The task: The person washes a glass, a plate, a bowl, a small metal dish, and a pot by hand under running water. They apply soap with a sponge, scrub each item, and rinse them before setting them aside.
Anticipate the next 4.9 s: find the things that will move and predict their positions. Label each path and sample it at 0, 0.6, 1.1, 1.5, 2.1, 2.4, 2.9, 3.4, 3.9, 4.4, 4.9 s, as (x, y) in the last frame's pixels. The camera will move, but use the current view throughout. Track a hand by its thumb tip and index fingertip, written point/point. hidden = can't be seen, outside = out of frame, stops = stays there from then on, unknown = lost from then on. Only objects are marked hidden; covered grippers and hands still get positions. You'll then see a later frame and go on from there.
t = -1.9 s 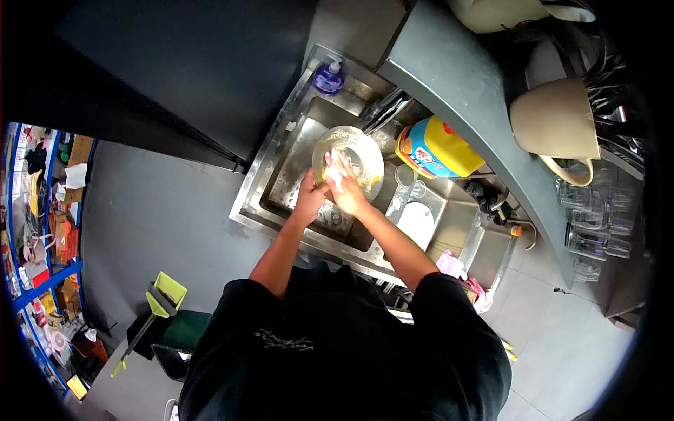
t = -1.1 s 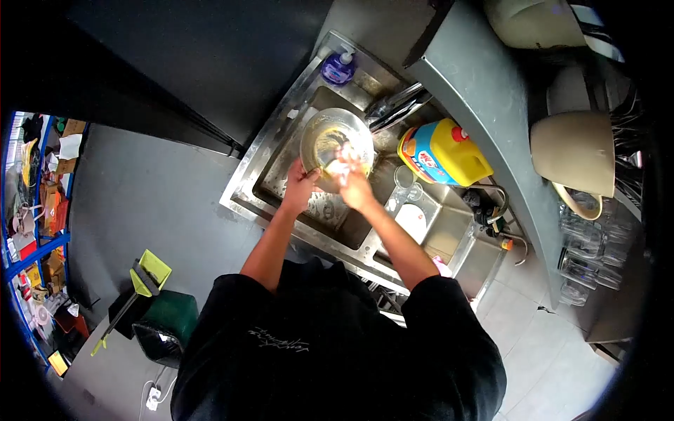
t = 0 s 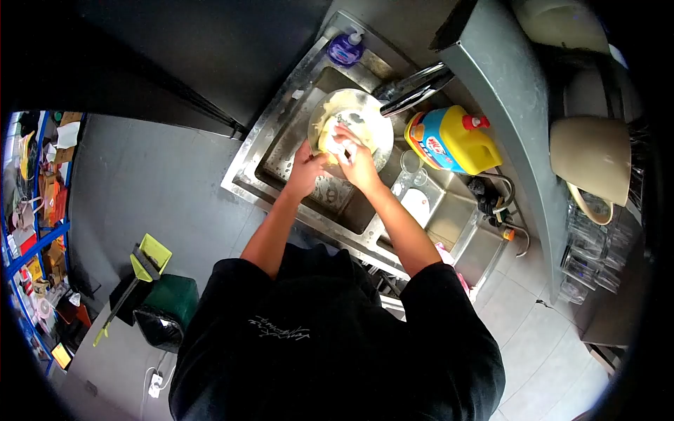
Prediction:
shallow steel dish: (351, 131) (355, 139) (354, 142) (348, 132) (338, 124) (334, 136) (337, 126) (337, 131) (337, 149) (333, 158) (332, 159)
yellow sponge: (333, 138) (344, 105) (348, 121) (379, 149) (357, 159) (375, 146) (372, 151) (375, 143) (369, 140) (365, 148) (363, 152)
left hand: (327, 154)/(324, 136) (329, 154)/(328, 136) (330, 158)/(330, 139) (328, 159)/(323, 136) (322, 147)/(317, 141) (330, 166)/(325, 156) (323, 156)/(319, 147) (326, 161)/(323, 152) (323, 170)/(320, 157) (310, 165)/(311, 163) (311, 166)/(309, 169)
right hand: (339, 151)/(340, 140) (342, 124)/(338, 100) (346, 126)/(360, 99) (374, 140)/(378, 135) (357, 149)/(358, 147) (365, 142)/(366, 138) (361, 145)/(363, 141) (355, 150)/(371, 135) (356, 144)/(371, 130) (354, 153)/(367, 142) (350, 155)/(364, 145)

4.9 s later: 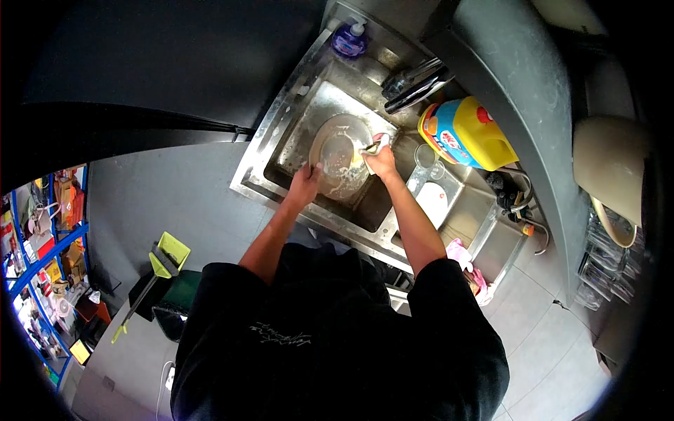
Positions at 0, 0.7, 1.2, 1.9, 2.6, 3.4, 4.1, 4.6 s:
shallow steel dish: (341, 157) (342, 155) (337, 160) (346, 170) (379, 147) (370, 146) (349, 137) (347, 134)
shallow steel dish: hidden hidden hidden (315, 153) (291, 161) (319, 144) (350, 165) (350, 165)
yellow sponge: (374, 147) (371, 148) (375, 151) (387, 176) (394, 183) (386, 179) (377, 159) (374, 132)
left hand: (319, 165)/(318, 167) (323, 165)/(320, 164) (309, 163)/(313, 159) (304, 163)/(314, 165) (296, 166)/(293, 161) (309, 151)/(296, 151) (342, 142)/(341, 137) (331, 137)/(333, 135)
right hand: (360, 151)/(374, 140) (358, 149)/(373, 141) (362, 152)/(372, 145) (373, 165)/(374, 159) (396, 167)/(399, 164) (387, 162)/(389, 159) (383, 138)/(387, 129) (356, 134)/(364, 114)

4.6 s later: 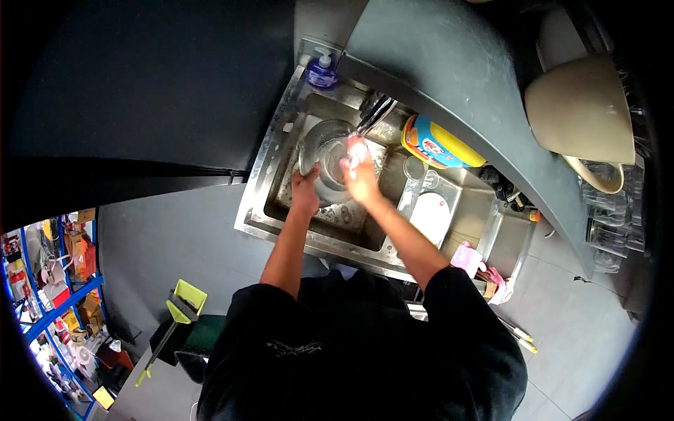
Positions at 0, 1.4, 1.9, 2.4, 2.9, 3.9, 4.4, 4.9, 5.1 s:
shallow steel dish: (332, 161) (330, 155) (337, 156) (336, 160) (335, 153) (344, 166) (331, 168) (334, 177) (332, 159)
yellow sponge: (356, 155) (377, 156) (363, 181) (367, 176) (359, 184) (352, 179) (347, 175) (376, 181) (351, 201)
left hand: (318, 166)/(319, 165) (300, 157)/(312, 153) (328, 172)/(325, 166) (324, 174)/(318, 168) (318, 162)/(321, 158) (324, 178)/(327, 175) (311, 180)/(312, 176) (304, 180)/(310, 179) (303, 169)/(309, 166)
right hand: (340, 159)/(344, 139) (361, 163)/(371, 143) (373, 157)/(355, 158) (374, 153)/(359, 156) (370, 156)/(356, 158) (332, 173)/(338, 150) (342, 169)/(349, 146) (367, 151)/(363, 151) (363, 166)/(345, 168)

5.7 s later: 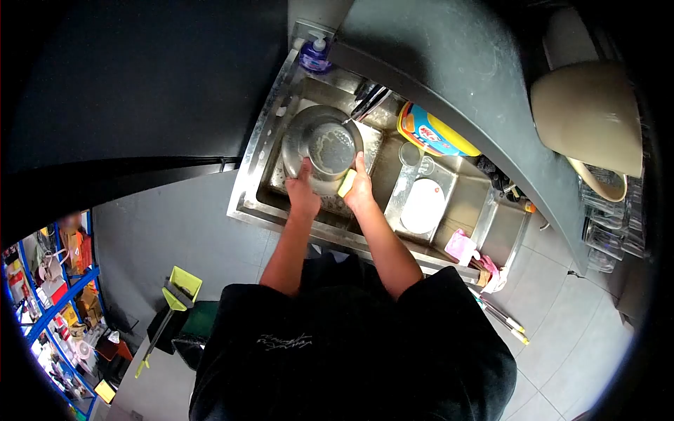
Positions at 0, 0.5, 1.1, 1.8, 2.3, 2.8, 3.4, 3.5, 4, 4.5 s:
shallow steel dish: (323, 148) (319, 137) (341, 162) (338, 160) (358, 193) (445, 219) (384, 196) (384, 196) (360, 182) (352, 181)
yellow sponge: (347, 183) (343, 177) (353, 169) (362, 163) (372, 236) (434, 259) (416, 226) (394, 206) (368, 198) (382, 170)
left hand: (306, 161)/(306, 155) (318, 160)/(311, 147) (327, 167)/(327, 158) (322, 180)/(321, 174) (345, 227)/(358, 217) (318, 183)/(318, 172) (368, 214)/(364, 198) (367, 216)/(363, 198) (341, 213)/(337, 192) (336, 213)/(331, 192)
right hand: (364, 152)/(346, 151) (359, 144)/(337, 144) (320, 135)/(315, 119) (361, 125)/(353, 130) (375, 212)/(367, 216) (445, 242)/(443, 241) (423, 214)/(431, 208) (391, 208)/(403, 191) (364, 196)/(385, 172) (378, 165)/(394, 142)

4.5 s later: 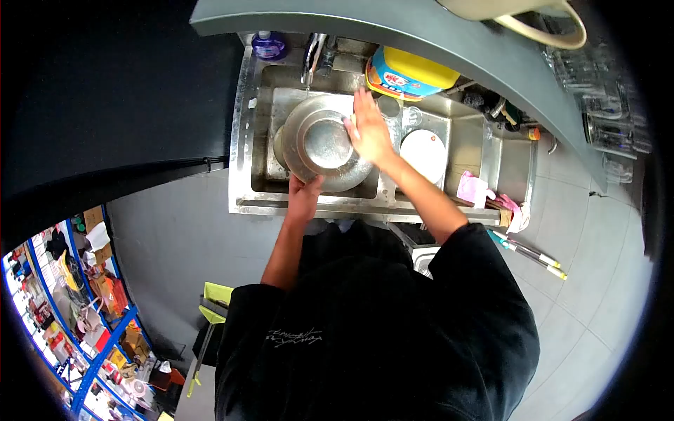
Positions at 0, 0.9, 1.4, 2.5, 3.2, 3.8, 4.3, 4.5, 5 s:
shallow steel dish: (327, 143) (299, 118) (271, 110) (347, 150) (438, 155) (414, 153) stops
shallow steel dish: (284, 147) (284, 147) (284, 147) (284, 147) (300, 145) (303, 141) (304, 138) (303, 126) (312, 113)
yellow sponge: (353, 124) (280, 115) (304, 131) (391, 198) (441, 179) (420, 179) (422, 178) (425, 175) (328, 117)
left hand: (320, 177)/(310, 159) (305, 154)/(298, 141) (291, 146)/(278, 135) (337, 180)/(334, 166) (302, 157)/(296, 160) (300, 153)/(294, 156) (304, 143)/(290, 141) (302, 148)/(283, 137) (312, 145)/(298, 131)
right hand: (348, 121)/(356, 94) (276, 115)/(278, 82) (294, 119)/(319, 109) (377, 171)/(377, 166) (439, 179)/(441, 177) (414, 188)/(423, 181) (417, 183)/(424, 180) (424, 163)/(428, 163) (333, 120)/(334, 104)

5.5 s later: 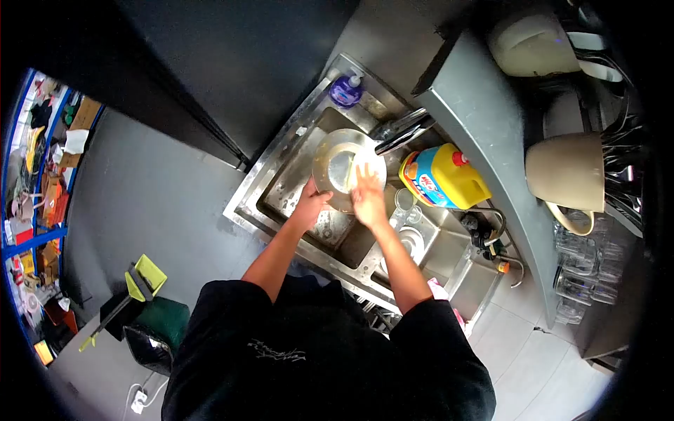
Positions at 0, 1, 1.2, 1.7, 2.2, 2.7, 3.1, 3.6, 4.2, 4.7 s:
shallow steel dish: (349, 169) (360, 182) (354, 177) (351, 169) (348, 174) (343, 175) (329, 160) (336, 161) (338, 171) (350, 184)
yellow sponge: (360, 172) (331, 170) (362, 159) (377, 185) (378, 193) (374, 181) (352, 190) (359, 194) (376, 180) (363, 171)
left hand: (332, 194)/(329, 174) (333, 197)/(335, 178) (331, 195)/(334, 177) (334, 194)/(334, 170) (336, 204)/(332, 189) (332, 202)/(331, 186) (328, 193)/(324, 182) (330, 190)/(325, 176) (326, 196)/(319, 183) (336, 208)/(337, 193)
right hand: (351, 186)/(354, 163) (332, 187)/(333, 165) (348, 176)/(354, 157) (369, 194)/(374, 182) (377, 181)/(376, 184) (360, 177)/(372, 177) (346, 186)/(371, 178) (356, 185)/(362, 181) (360, 183)/(378, 175) (356, 177)/(374, 169)

